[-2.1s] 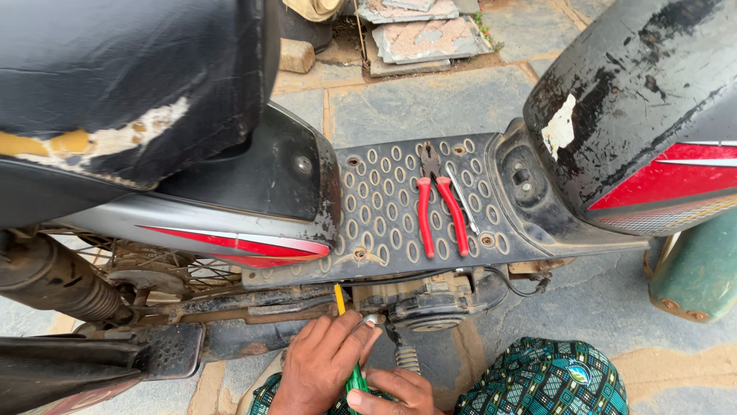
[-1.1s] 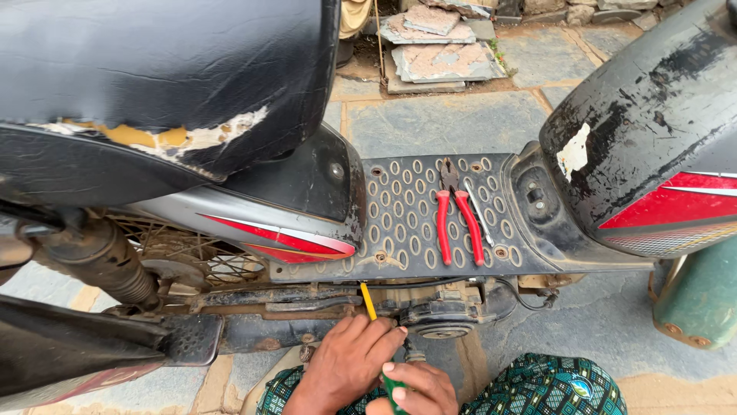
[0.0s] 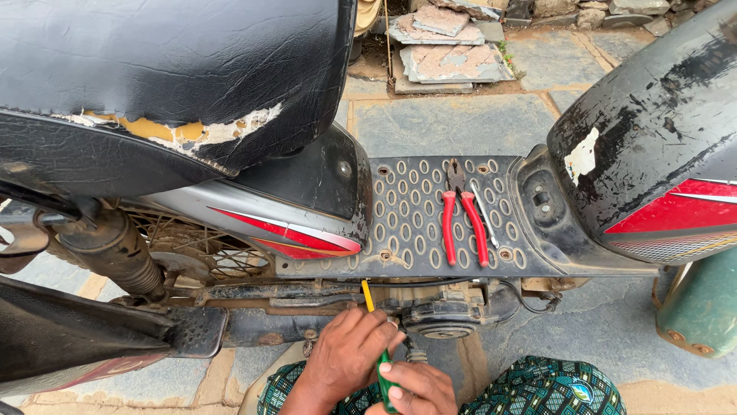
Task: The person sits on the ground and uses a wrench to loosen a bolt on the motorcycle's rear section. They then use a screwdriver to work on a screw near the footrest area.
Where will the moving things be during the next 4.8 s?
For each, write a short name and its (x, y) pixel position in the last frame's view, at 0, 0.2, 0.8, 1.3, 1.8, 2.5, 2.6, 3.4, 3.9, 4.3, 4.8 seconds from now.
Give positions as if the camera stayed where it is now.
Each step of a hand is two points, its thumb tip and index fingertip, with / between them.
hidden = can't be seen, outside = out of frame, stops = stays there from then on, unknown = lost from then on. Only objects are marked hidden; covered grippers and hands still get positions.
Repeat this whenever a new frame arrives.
screwdriver with green handle and yellow shaft: (380, 348) (379, 347) (383, 341) (402, 335) (382, 337) (375, 340) (375, 339) (363, 341) (359, 346) (363, 345) (368, 344)
left hand: (397, 344)/(392, 326) (394, 349)/(393, 330) (402, 350)/(389, 336) (396, 349)/(403, 323) (387, 331)/(385, 309) (383, 331)/(382, 306) (386, 332)/(384, 307) (379, 345)/(363, 333) (380, 358)/(370, 343) (385, 351)/(371, 338) (390, 349)/(379, 333)
right hand: (368, 413)/(395, 391) (366, 412)/(398, 387) (370, 405)/(410, 384) (408, 384)/(428, 372) (380, 399)/(407, 376) (357, 397)/(386, 380) (358, 403)/(388, 376) (347, 401)/(359, 388) (350, 401)/(358, 382) (350, 406)/(358, 392) (349, 402)/(384, 384)

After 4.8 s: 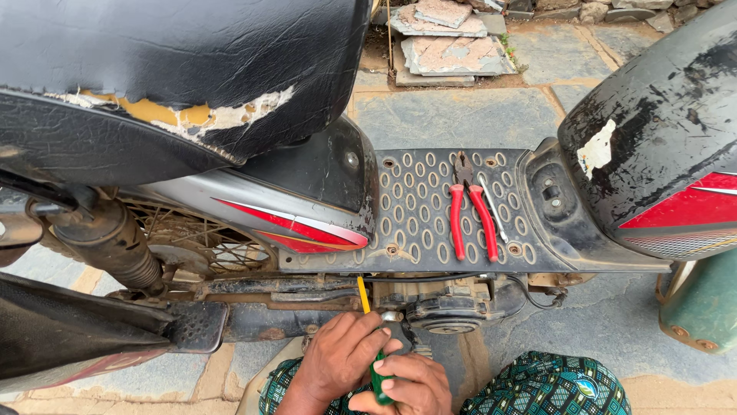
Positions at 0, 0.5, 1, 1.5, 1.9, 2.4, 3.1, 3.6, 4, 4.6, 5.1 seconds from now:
left hand: (396, 347)/(384, 331) (392, 347)/(386, 329) (393, 352)/(385, 337) (389, 346)/(384, 327) (392, 346)/(394, 322) (385, 349)/(375, 335) (383, 347)/(375, 332) (383, 343)/(368, 329) (383, 348)/(370, 337) (386, 348)/(376, 334) (384, 346)/(376, 324)
right hand: (353, 401)/(390, 382) (360, 393)/(392, 380) (376, 402)/(389, 388) (363, 405)/(369, 390) (366, 405)/(392, 386) (368, 404)/(393, 386) (355, 401)/(395, 379) (356, 402)/(388, 385) (365, 402)/(378, 388) (355, 403)/(390, 385) (358, 406)/(379, 387)

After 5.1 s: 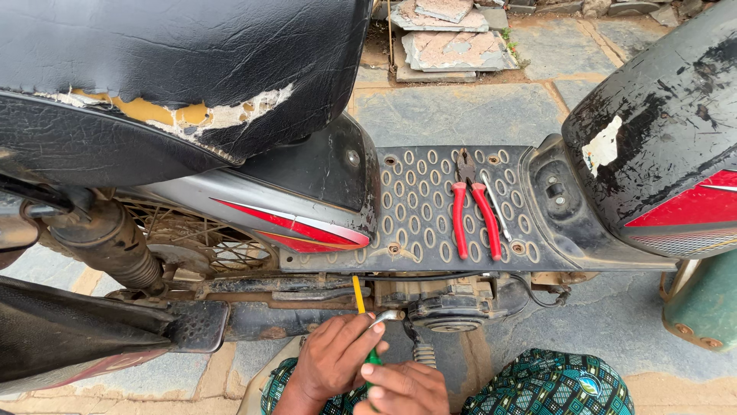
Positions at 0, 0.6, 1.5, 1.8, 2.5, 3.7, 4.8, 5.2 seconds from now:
right hand: (360, 407)/(380, 388) (369, 411)/(379, 394) (380, 404)/(378, 391) (363, 408)/(389, 391) (363, 408)/(397, 389) (361, 404)/(376, 385) (365, 410)/(372, 396) (360, 409)/(364, 385)

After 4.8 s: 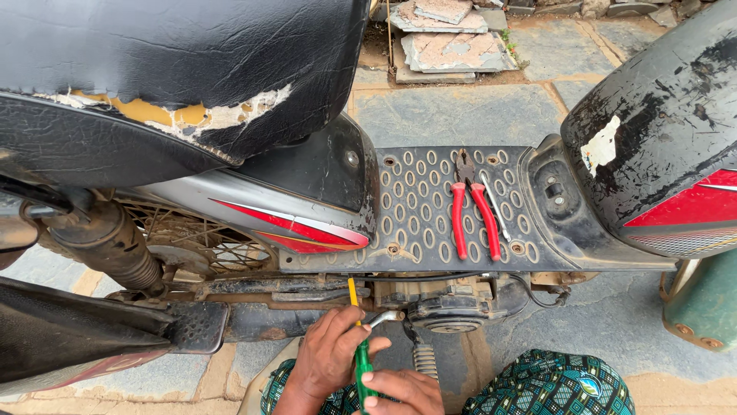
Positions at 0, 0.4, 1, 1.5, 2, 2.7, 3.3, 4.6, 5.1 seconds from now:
screwdriver with green handle and yellow shaft: (362, 341) (367, 344) (368, 341) (379, 341) stops
left hand: (385, 342)/(365, 323) (387, 347)/(379, 328) (385, 346)/(379, 325) (376, 345)/(383, 322) (379, 344)/(382, 325) (381, 348)/(384, 325) (385, 347)/(380, 328) stops
right hand: (364, 410)/(371, 395) (360, 409)/(363, 385) (361, 410)/(377, 391) (374, 402)/(386, 382) (387, 401)/(392, 388) (378, 409)/(381, 393) (378, 407)/(386, 387) (370, 406)/(393, 388) (370, 401)/(398, 387)

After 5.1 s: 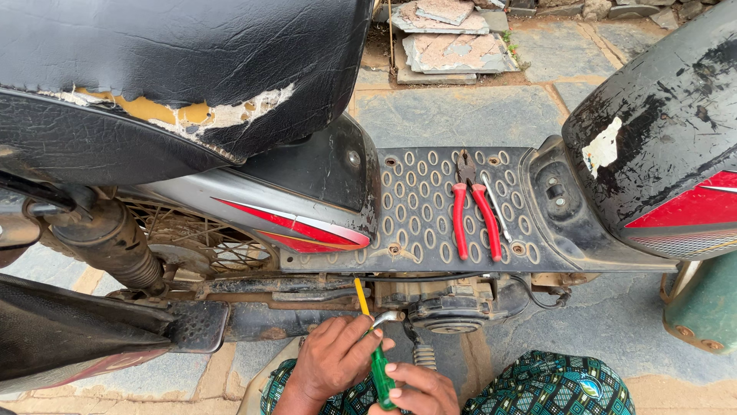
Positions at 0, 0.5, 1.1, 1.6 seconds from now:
right hand: (370, 401)/(398, 387) (374, 399)/(390, 384) (377, 411)/(388, 394) (390, 401)/(394, 377)

